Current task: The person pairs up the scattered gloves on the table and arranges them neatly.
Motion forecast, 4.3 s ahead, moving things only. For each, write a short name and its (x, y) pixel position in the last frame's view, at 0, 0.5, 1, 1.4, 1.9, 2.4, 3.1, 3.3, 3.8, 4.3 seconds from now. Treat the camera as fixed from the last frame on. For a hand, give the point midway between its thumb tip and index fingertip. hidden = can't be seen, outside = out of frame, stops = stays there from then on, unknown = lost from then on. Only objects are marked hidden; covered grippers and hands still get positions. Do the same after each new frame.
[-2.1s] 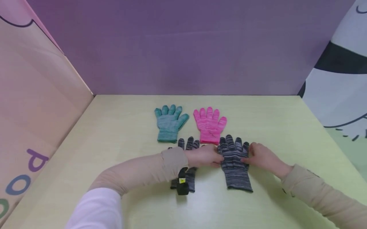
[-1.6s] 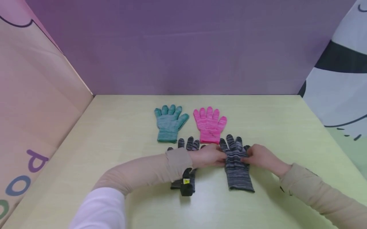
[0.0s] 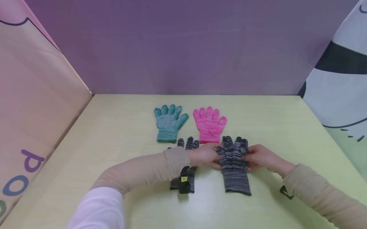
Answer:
dark gray striped knit glove: (235, 164) (235, 162) (222, 155) (203, 154) (187, 158) (183, 162) stops
left hand: (223, 152) (222, 148) (210, 138) (195, 135) (179, 140) (176, 145) (177, 147) (177, 148) (172, 145) (172, 146)
right hand: (244, 160) (245, 157) (231, 150) (213, 150) (198, 153) (192, 155) (193, 157) (194, 157) (201, 150) (191, 157)

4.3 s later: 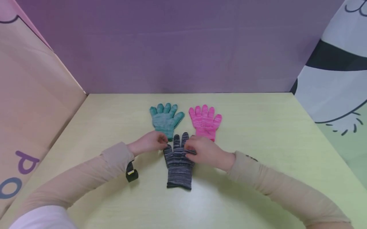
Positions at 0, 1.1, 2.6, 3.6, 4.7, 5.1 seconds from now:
left hand: (168, 144) (169, 147) (173, 140) (178, 136) (178, 131) (180, 134)
right hand: (187, 155) (181, 184) (179, 180) stops

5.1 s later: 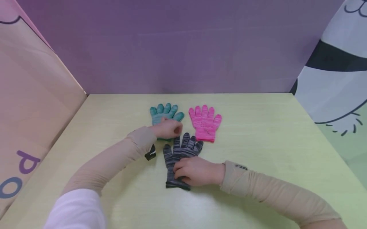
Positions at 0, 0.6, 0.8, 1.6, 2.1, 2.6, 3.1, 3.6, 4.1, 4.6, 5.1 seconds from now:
left hand: (180, 134) (188, 133) (188, 133) (190, 136) (186, 136) (182, 131) (185, 131) (187, 131) (195, 135) (194, 139) (193, 140)

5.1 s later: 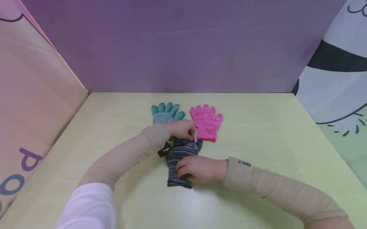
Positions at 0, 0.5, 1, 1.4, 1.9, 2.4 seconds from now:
left hand: (194, 140) (194, 137) (195, 131) (193, 138) (193, 139) unknown

